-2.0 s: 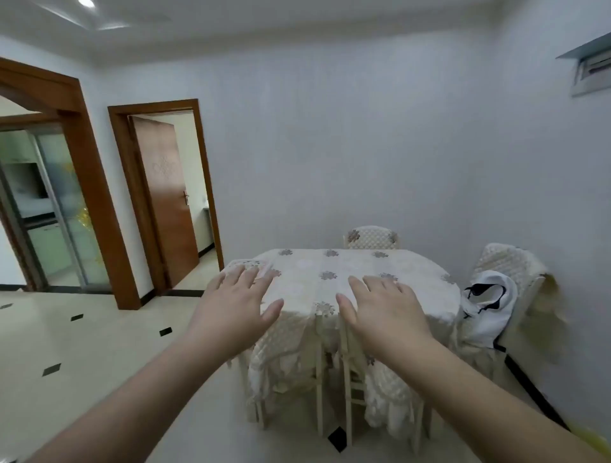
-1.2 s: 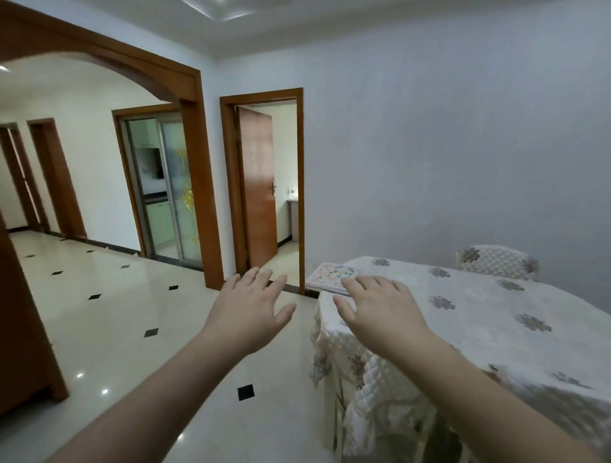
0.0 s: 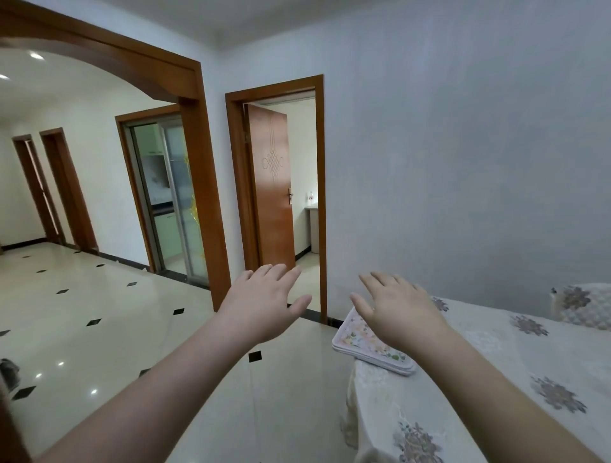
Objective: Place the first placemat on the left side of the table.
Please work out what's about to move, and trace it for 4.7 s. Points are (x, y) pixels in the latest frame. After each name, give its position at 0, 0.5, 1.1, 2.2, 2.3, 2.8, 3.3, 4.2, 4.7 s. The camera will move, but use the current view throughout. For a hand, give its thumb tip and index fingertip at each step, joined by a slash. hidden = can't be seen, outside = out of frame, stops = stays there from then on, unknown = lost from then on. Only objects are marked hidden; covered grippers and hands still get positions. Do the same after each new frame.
left hand: (313, 291)/(302, 259) (270, 253)/(269, 235) (305, 235)/(306, 220) (370, 226)/(383, 222) (371, 228)/(386, 225) (393, 270)/(408, 267) (386, 318)/(398, 322) (378, 319)/(393, 324) (375, 315)/(392, 323)
right hand: (351, 289)/(358, 271) (284, 252)/(293, 236) (317, 239)/(328, 229) (378, 232)/(391, 227) (382, 237)/(395, 231) (389, 272)/(406, 273) (375, 327)/(390, 333) (371, 334)/(386, 343) (367, 327)/(383, 342)

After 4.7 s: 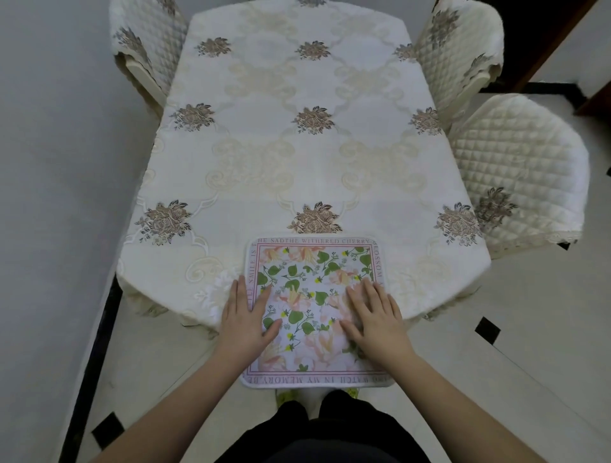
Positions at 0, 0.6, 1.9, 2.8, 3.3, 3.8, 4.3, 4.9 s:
pink-bordered floral placemat: (314, 306) (316, 306) (377, 300) outside outside outside outside outside
left hand: (279, 317)/(266, 286) (273, 315)/(263, 283) (317, 288)/(300, 234) outside outside outside outside outside
right hand: (344, 318)/(350, 283) (348, 318)/(377, 278) (443, 318)/(481, 282) outside outside outside outside outside

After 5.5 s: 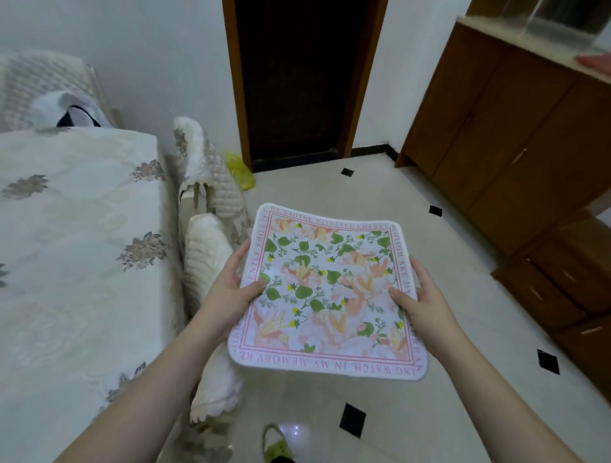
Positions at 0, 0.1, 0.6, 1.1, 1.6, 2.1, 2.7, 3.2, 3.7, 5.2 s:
pink-bordered floral placemat: (327, 287) (313, 275) (242, 249) (186, 233) (137, 267) (37, 352) (55, 369) (90, 352) (93, 352) (98, 362)
left hand: (265, 281)/(253, 243) (253, 270)/(240, 233) (184, 261)/(160, 233) (128, 259)/(85, 243) (78, 328)/(10, 329) outside (16, 462)/outside (81, 421)/outside (79, 422)/outside (41, 386)/(2, 405)
right hand: (390, 289)/(399, 255) (374, 273)/(385, 241) (293, 232)/(296, 202) (228, 204)/(218, 177) (164, 221)/(143, 200) (64, 275)/(23, 248) (66, 308)/(31, 290) (85, 303)/(50, 294) (95, 299)/(65, 294) (41, 381)/(8, 390)

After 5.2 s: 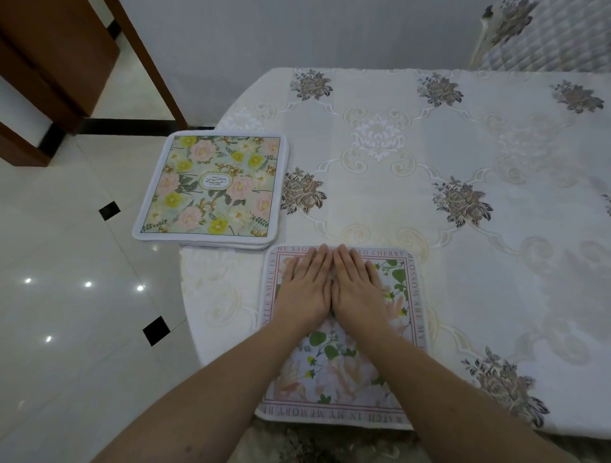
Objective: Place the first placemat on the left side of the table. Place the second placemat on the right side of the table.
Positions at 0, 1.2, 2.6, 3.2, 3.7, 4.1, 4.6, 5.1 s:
pink-bordered floral placemat: (340, 327) (340, 323) (341, 318) (339, 320) (346, 304) stops
left hand: (330, 280)/(326, 252) (297, 293)/(288, 258) (321, 353)/(319, 318) (287, 356)/(287, 317) (278, 356)/(277, 316) (274, 357)/(268, 313) (241, 374)/(232, 338) outside/(188, 400)
right hand: (335, 279)/(338, 253) (389, 291)/(402, 263) (330, 347)/(339, 316) (363, 363)/(375, 323) (375, 366)/(385, 325) (380, 369)/(390, 327) (384, 381)/(395, 353) (299, 459)/(321, 396)

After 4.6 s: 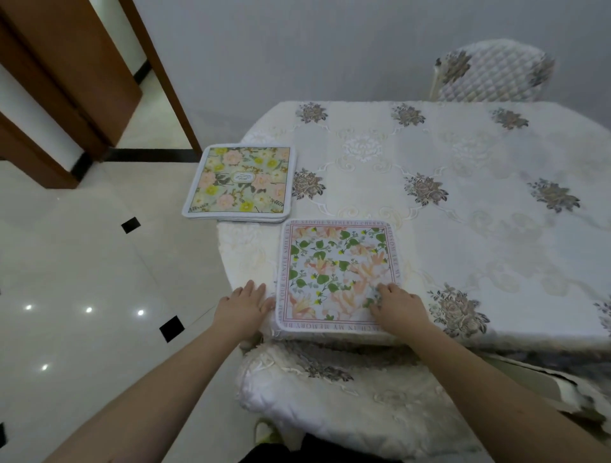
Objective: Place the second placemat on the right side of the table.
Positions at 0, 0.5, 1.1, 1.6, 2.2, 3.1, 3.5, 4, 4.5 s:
left hand: (269, 299)/(261, 280) (241, 331)/(237, 302) outside/(111, 401) outside/(92, 377) (12, 410)/(20, 345) outside/(10, 237) (33, 196)/(51, 177) (32, 155)/(61, 144) (33, 129)/(55, 118)
right hand: (371, 298)/(379, 285) (314, 324)/(327, 293) (177, 453)/(208, 394) (154, 434)/(181, 362) (81, 381)/(104, 330) (48, 265)/(73, 237) (80, 207)/(100, 189) (70, 167)/(92, 153) (74, 151)/(98, 145)

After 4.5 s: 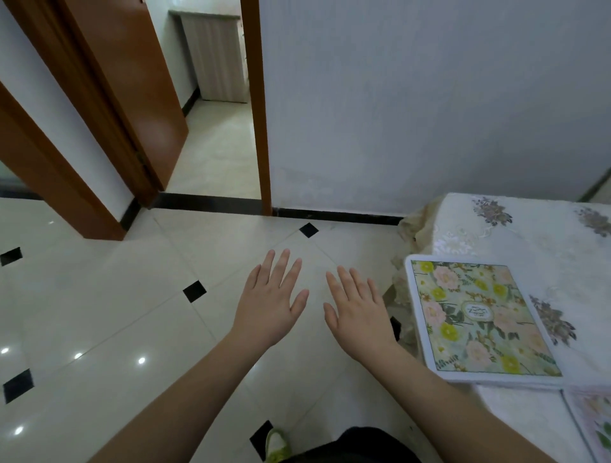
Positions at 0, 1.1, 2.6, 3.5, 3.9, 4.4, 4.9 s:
green and yellow floral placemat: (477, 313) (477, 313) (477, 313) (477, 313) (478, 310) (479, 305) (485, 303)
left hand: (306, 288)/(298, 253) (454, 260)/(449, 251) (456, 287)/(471, 290) (453, 280)/(472, 277) (457, 274)/(474, 269) (464, 256)/(474, 249) (464, 259)/(475, 253)
right hand: (329, 305)/(336, 283) (477, 276)/(488, 268) (472, 325)/(493, 339) (480, 334)/(509, 359) (491, 347)/(524, 369) (511, 363)/(529, 374) (514, 354)/(545, 367)

